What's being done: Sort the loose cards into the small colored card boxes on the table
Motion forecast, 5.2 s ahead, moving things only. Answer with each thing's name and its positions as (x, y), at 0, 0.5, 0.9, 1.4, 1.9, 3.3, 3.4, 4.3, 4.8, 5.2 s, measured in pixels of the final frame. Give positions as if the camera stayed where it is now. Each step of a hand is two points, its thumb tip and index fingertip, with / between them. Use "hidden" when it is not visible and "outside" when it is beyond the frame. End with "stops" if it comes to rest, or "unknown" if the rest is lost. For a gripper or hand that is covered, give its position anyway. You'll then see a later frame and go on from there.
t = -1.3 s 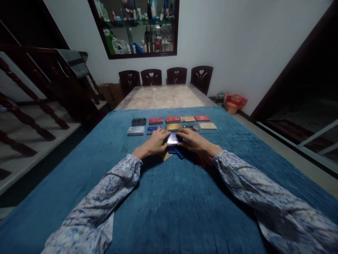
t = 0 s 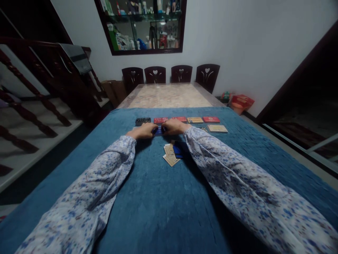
blue card with white lettering: (177, 150) (177, 150) (177, 150) (177, 150) (177, 150) (188, 149) (188, 149) (187, 148) (186, 146) (184, 146)
left hand: (151, 135)/(157, 133) (153, 136)/(158, 131) (152, 135)/(158, 131) (153, 135)/(159, 130) (161, 136)/(168, 128) (190, 163)/(187, 157) (190, 163)/(187, 156) (183, 157)/(183, 156) (177, 150)/(181, 153) (176, 147)/(181, 148)
right hand: (165, 134)/(162, 130) (167, 135)/(162, 131) (167, 134)/(162, 130) (170, 131)/(165, 126) (193, 133)/(189, 132) (193, 156)/(191, 151) (192, 159)/(190, 153) (193, 158)/(190, 157) (196, 150)/(192, 152) (196, 145)/(191, 146)

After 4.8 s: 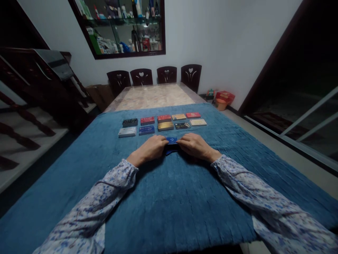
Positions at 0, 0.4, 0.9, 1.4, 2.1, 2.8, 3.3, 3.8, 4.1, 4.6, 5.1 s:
blue card with white lettering: (172, 141) (170, 142) (169, 139) (169, 140) (169, 139) (169, 140) (163, 138) (151, 134) (147, 131) stops
left hand: (163, 146)/(167, 148) (162, 143)/(166, 144) (160, 140)/(167, 136) (159, 142)/(169, 134) (161, 143)/(168, 131) (161, 146)/(164, 138) (156, 144)/(159, 137) (145, 140)/(147, 133) (141, 137)/(143, 131) stops
right hand: (179, 144)/(177, 146) (179, 139)/(175, 141) (179, 138)/(173, 136) (179, 139)/(170, 134) (177, 144)/(170, 131) (175, 146)/(170, 137) (170, 144)/(167, 137) (159, 139)/(157, 133) (155, 135)/(154, 130) stops

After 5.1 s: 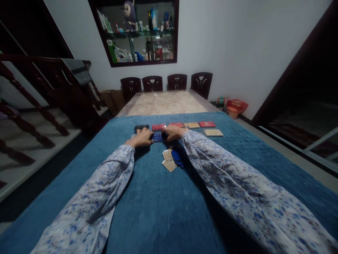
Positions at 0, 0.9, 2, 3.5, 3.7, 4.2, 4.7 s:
red card with orange stripe: hidden hidden (211, 164) (210, 155) (209, 155) stops
left hand: (151, 142)/(154, 138) (150, 142)/(153, 139) (179, 149)/(182, 152) (206, 158)/(207, 154) (197, 156)/(207, 153) (201, 155)/(200, 157) (201, 156)/(197, 160)
right hand: (167, 140)/(164, 137) (168, 140)/(163, 136) (202, 143)/(202, 146) (212, 159)/(213, 156) (210, 162)/(212, 156) (216, 159)/(213, 159) (217, 160)/(215, 161)

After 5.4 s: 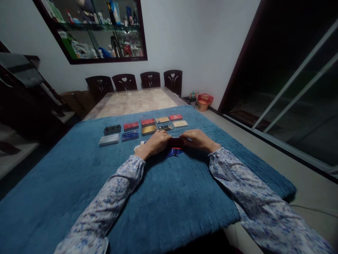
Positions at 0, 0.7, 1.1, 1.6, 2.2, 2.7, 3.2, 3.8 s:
red card with orange stripe: (176, 142) (176, 141) (175, 141) (174, 139) (174, 140) (172, 140) (162, 138) (143, 133)
left hand: (166, 139)/(171, 141) (167, 144)/(173, 135) (167, 144)/(172, 134) (169, 146)/(171, 137) (168, 146)/(168, 142) (165, 146)/(166, 140) (156, 144)/(157, 138) (138, 139)/(139, 134)
right hand: (183, 139)/(179, 141) (182, 140)/(175, 134) (181, 142)/(173, 134) (180, 144)/(174, 137) (180, 146)/(176, 139) (177, 145)/(173, 138) (166, 143)/(165, 139) (149, 137)/(149, 133)

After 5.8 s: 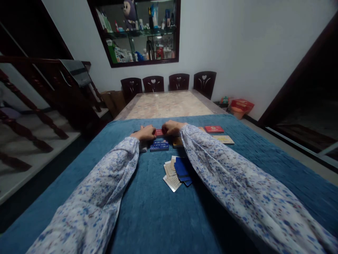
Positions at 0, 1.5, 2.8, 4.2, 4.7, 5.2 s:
blue card with white lettering: (181, 167) (181, 167) (187, 163) (186, 163) (186, 161) (185, 158)
left hand: (154, 137)/(154, 137) (157, 132)/(158, 133) (179, 168)/(183, 165) (180, 175)/(184, 172) (175, 165)/(182, 160) (172, 164)/(182, 153)
right hand: (165, 136)/(163, 132) (169, 128)/(168, 129) (196, 159)/(193, 158) (197, 173)/(192, 169) (199, 163)/(191, 159) (197, 161)/(189, 152)

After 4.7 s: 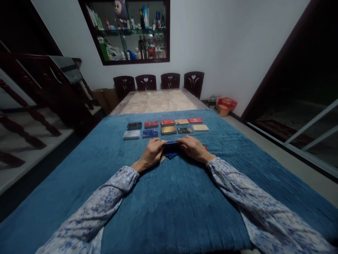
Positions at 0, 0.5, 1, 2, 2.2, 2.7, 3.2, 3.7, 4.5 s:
blue card with white lettering: (171, 145) (171, 143) (170, 142) (169, 145) (169, 145) (165, 145) (156, 140) (149, 135) (150, 132)
left hand: (162, 147)/(168, 143) (160, 147)/(168, 138) (162, 148)/(165, 136) (162, 150)/(165, 139) (162, 151)/(165, 140) (158, 151)/(162, 141) (150, 146)/(153, 139) (143, 140)/(147, 134) (143, 138)/(146, 135)
right hand: (181, 144)/(175, 143) (180, 144)/(174, 138) (179, 146)/(172, 136) (176, 149)/(171, 138) (176, 150)/(171, 140) (172, 150)/(168, 142) (163, 146)/(161, 139) (157, 138)/(155, 134) (156, 136)/(155, 134)

